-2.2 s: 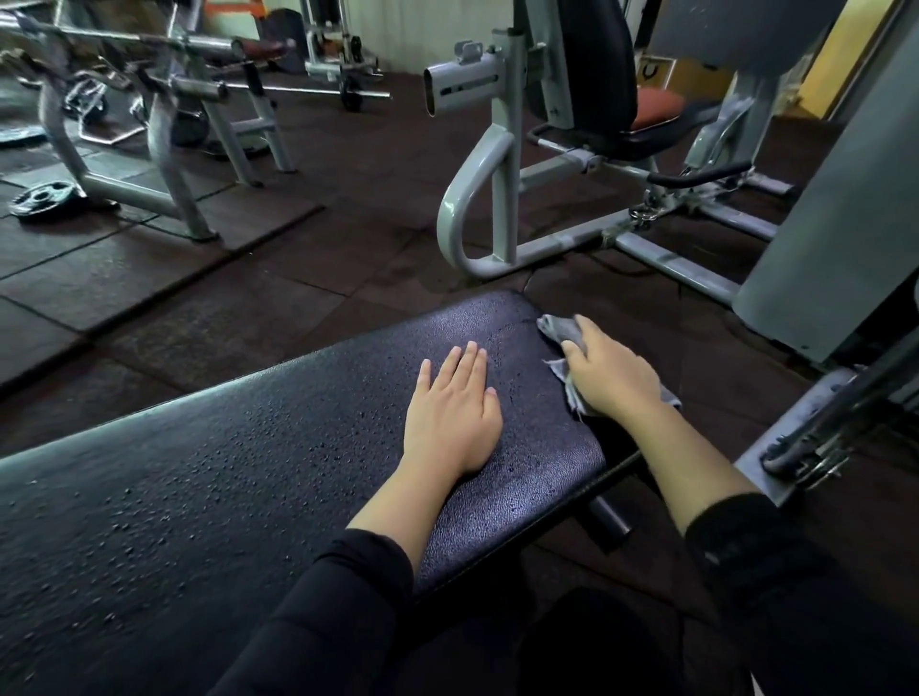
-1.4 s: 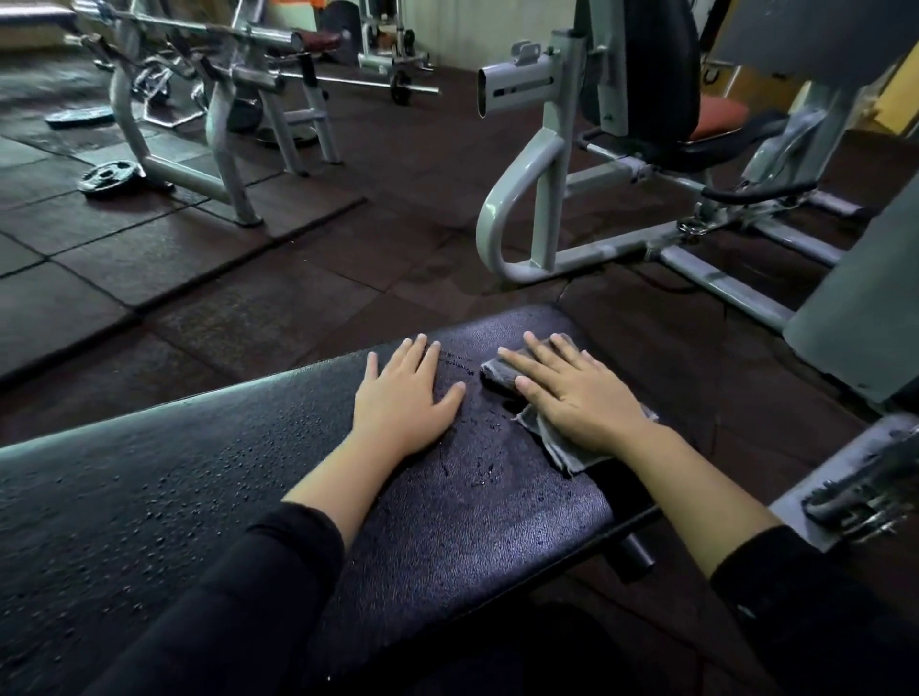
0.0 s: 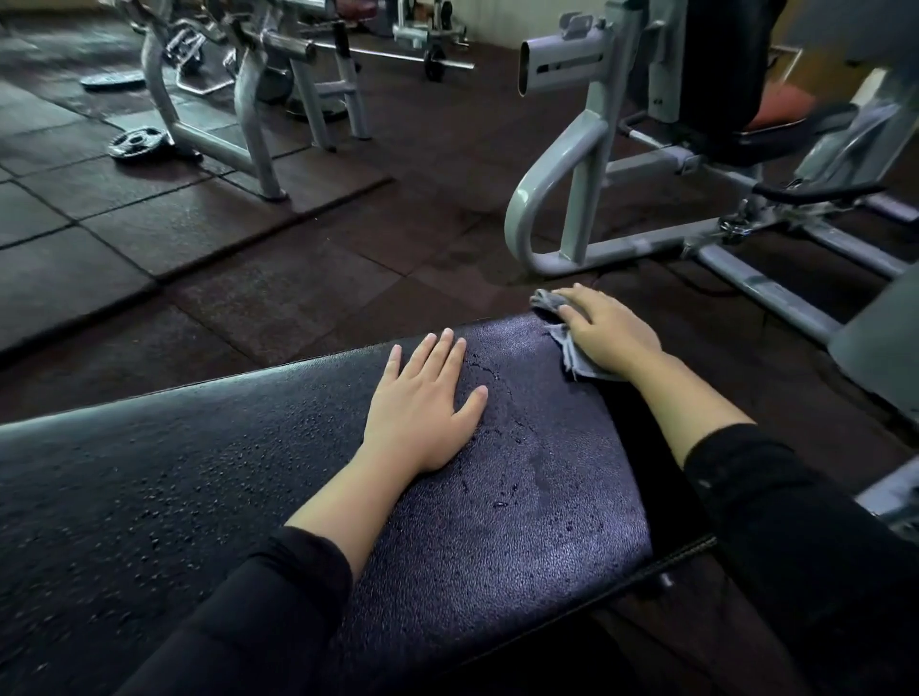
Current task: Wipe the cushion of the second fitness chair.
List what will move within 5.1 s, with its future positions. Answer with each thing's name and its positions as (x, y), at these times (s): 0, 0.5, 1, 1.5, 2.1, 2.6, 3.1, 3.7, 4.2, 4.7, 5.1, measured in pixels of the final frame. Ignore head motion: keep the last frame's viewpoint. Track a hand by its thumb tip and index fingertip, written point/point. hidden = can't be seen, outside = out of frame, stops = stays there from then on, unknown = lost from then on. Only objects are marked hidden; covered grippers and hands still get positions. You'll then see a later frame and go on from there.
gray cleaning cloth: (574, 339) (515, 356) (603, 401) (510, 516) (511, 507) (509, 512) (408, 567) (416, 573) (444, 555) (472, 567) (460, 648)
left hand: (481, 380)/(458, 327) (477, 379)/(455, 327) (473, 391)/(455, 343) (385, 502)/(385, 437) (387, 494)/(387, 429) (385, 503)/(385, 439) (286, 541)/(300, 467) (282, 533)/(295, 460) stops
right hand: (562, 308)/(552, 291) (490, 325)/(483, 302) (585, 364)/(574, 344) (466, 477)/(451, 428) (469, 479)/(452, 428) (469, 483)/(455, 430) (342, 541)/(329, 479) (357, 541)/(346, 479) (384, 516)/(368, 459) (409, 531)/(384, 480) (437, 632)/(403, 581)

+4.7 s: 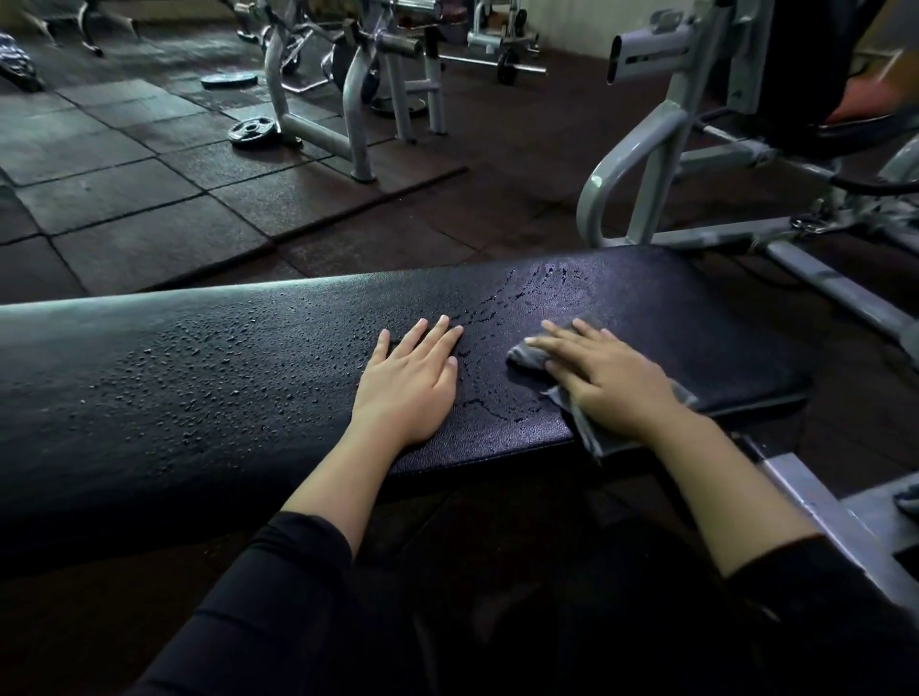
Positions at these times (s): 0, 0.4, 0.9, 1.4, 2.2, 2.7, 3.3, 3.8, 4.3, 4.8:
gray cleaning cloth: (586, 392) (587, 418) (500, 358) (479, 327) (458, 287) (476, 300) (513, 298) (544, 273) (445, 294) (396, 303)
left hand: (451, 353)/(458, 314) (450, 351)/(455, 313) (435, 345)/(429, 306) (432, 322)/(415, 284) (423, 313)/(409, 273) (425, 314)/(413, 273) (425, 313)/(414, 274) (423, 315)/(412, 276) (381, 311)/(363, 281) (297, 323)/(279, 287)
right hand: (541, 362)/(521, 332) (573, 404)/(544, 381) (471, 335)/(466, 296) (458, 296)/(455, 265) (446, 276)/(431, 254) (460, 292)/(447, 262) (499, 290)/(489, 260) (546, 262)/(530, 246) (428, 277)/(434, 253) (372, 272)/(379, 258)

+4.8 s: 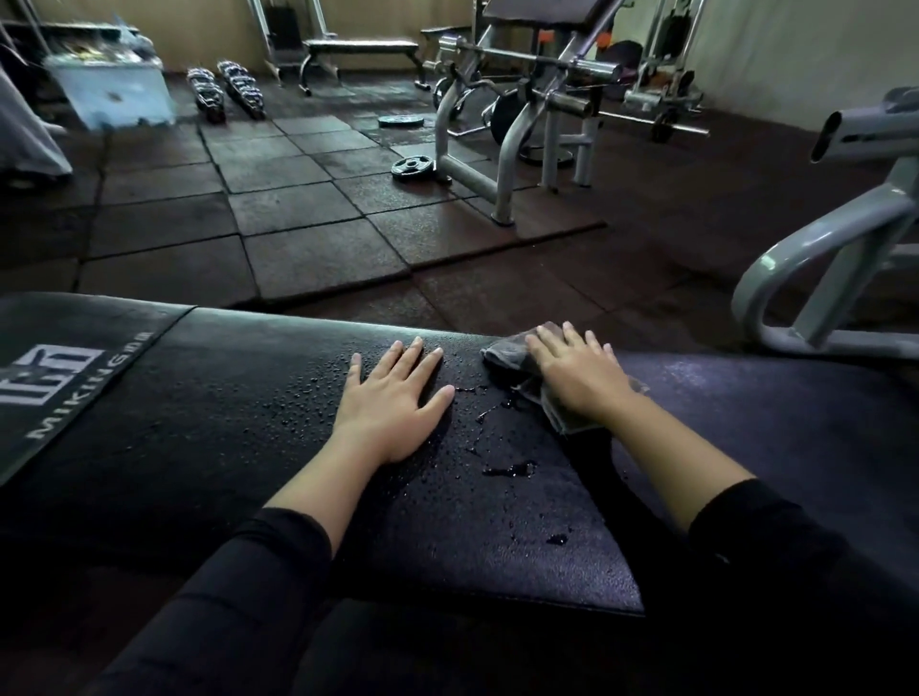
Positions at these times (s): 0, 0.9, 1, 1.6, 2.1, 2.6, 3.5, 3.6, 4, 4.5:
gray cleaning cloth: (546, 377) (532, 379) (534, 379) (526, 372) (528, 379) (494, 371) (562, 401) (567, 381) (542, 426) (506, 416)
left hand: (449, 383)/(438, 340) (452, 384)/(441, 341) (451, 383)/(440, 340) (451, 382)/(439, 341) (438, 375)/(431, 336) (426, 372)/(419, 333) stops
right hand: (531, 343)/(536, 325) (524, 382)/(504, 354) (534, 374)/(505, 356) (513, 346)/(571, 326) (518, 346)/(523, 339) (460, 335)/(477, 324) (530, 382)/(510, 346) (532, 353)/(516, 324) (511, 405)/(478, 372) (473, 396)/(446, 365)

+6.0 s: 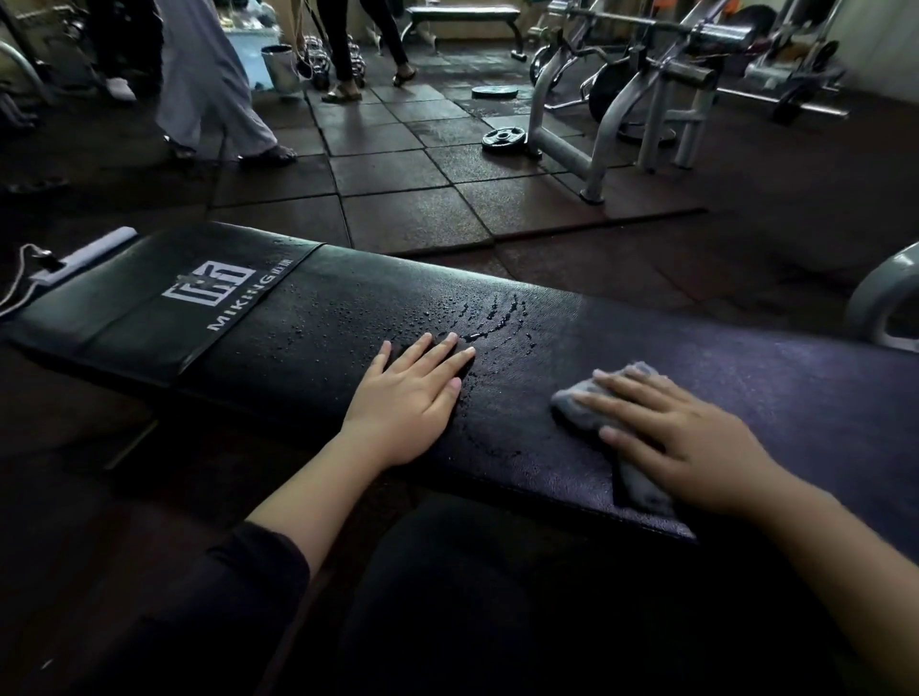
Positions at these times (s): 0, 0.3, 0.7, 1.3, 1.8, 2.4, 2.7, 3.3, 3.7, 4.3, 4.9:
gray cleaning cloth: (625, 431) (536, 434) (600, 407) (578, 415) (556, 418) (558, 416) (522, 335) (501, 358) (513, 290) (494, 362) (470, 365)
left hand: (455, 375)/(472, 339) (452, 374)/(472, 340) (452, 373)/(471, 339) (447, 370)/(465, 336) (449, 367)/(457, 336) (451, 368)/(458, 338) (449, 364)/(456, 334) (427, 352)/(430, 340) (422, 347)/(425, 337) (434, 353)/(433, 339) (396, 336)/(399, 305)
right hand: (602, 429)/(575, 390) (511, 444)/(491, 409) (577, 402)/(554, 365) (556, 411)/(528, 383) (515, 380)/(500, 349) (519, 368)/(519, 354) (530, 285)/(530, 269) (479, 333)/(479, 332) (523, 219)/(519, 201) (476, 328)/(488, 316) (449, 368)/(432, 324)

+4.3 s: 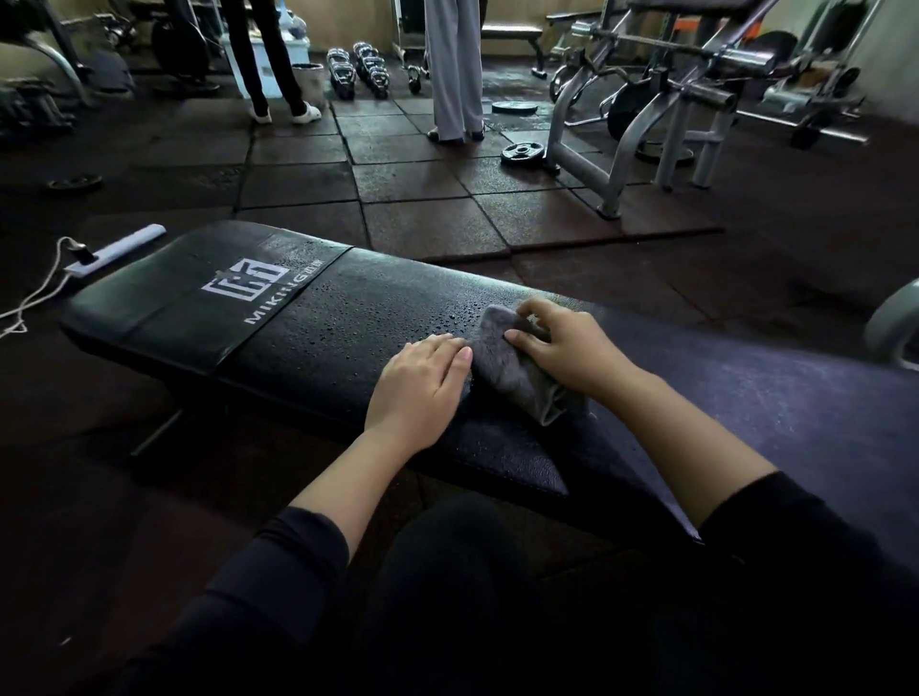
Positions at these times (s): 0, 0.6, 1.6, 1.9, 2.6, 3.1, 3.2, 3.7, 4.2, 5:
gray cleaning cloth: (520, 364) (498, 366) (462, 327) (471, 278) (499, 275) (448, 275) (482, 280) (483, 303) (428, 333) (411, 340)
left hand: (464, 353)/(461, 340) (426, 335)/(429, 306) (413, 317)/(416, 288) (412, 317)/(410, 287) (412, 317)/(411, 286) (407, 315)/(407, 285) (406, 317)/(408, 288) (407, 315)/(409, 287) (371, 324)/(386, 296) (318, 323)/(337, 293)
right hand: (505, 331)/(516, 320) (479, 367)/(463, 325) (438, 328)/(418, 297) (461, 286)/(445, 268) (485, 278)/(473, 263) (438, 279)/(425, 265) (472, 272)/(459, 256) (473, 308)/(470, 270) (418, 345)/(417, 304) (399, 344)/(409, 304)

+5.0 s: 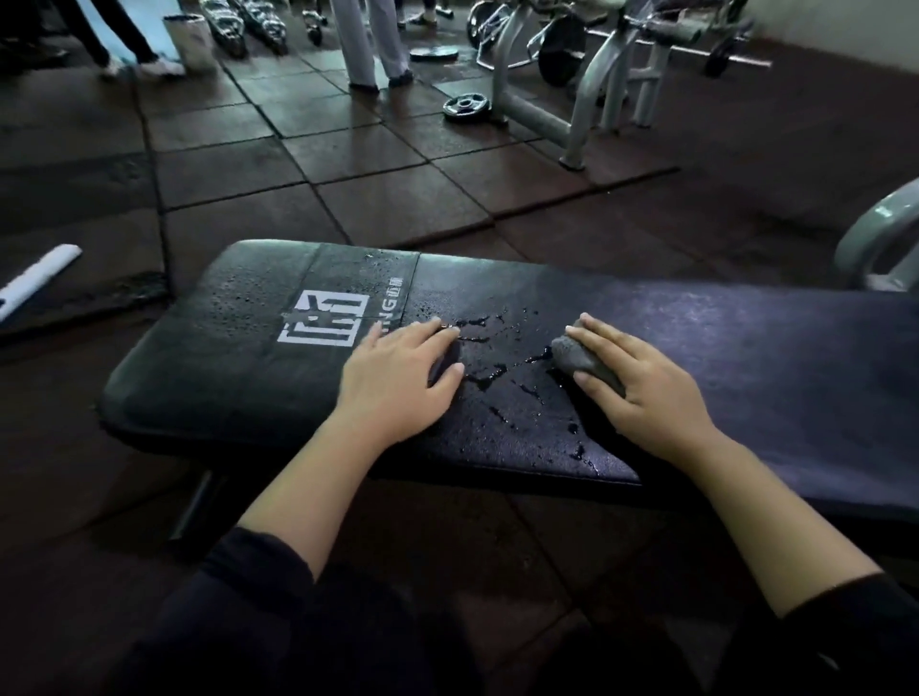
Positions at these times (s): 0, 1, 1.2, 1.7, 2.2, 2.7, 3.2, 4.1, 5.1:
gray cleaning cloth: (586, 362) (490, 361) (509, 440) (482, 437) (459, 411) (465, 331) (438, 263) (474, 291) (457, 325)
left hand: (457, 358)/(456, 316) (431, 352)/(438, 318) (430, 353)/(439, 318) (419, 349)/(432, 318) (392, 336)/(396, 308) (414, 317)/(407, 283) (403, 312)/(385, 276) (401, 311)/(384, 276) (407, 316)/(393, 288)
right hand: (576, 369)/(567, 319) (479, 378)/(470, 342) (519, 466)/(484, 430) (489, 452)/(456, 416) (459, 429)/(427, 394) (462, 340)/(430, 307) (434, 271)/(418, 247) (471, 299)/(458, 271) (450, 329)/(435, 299)

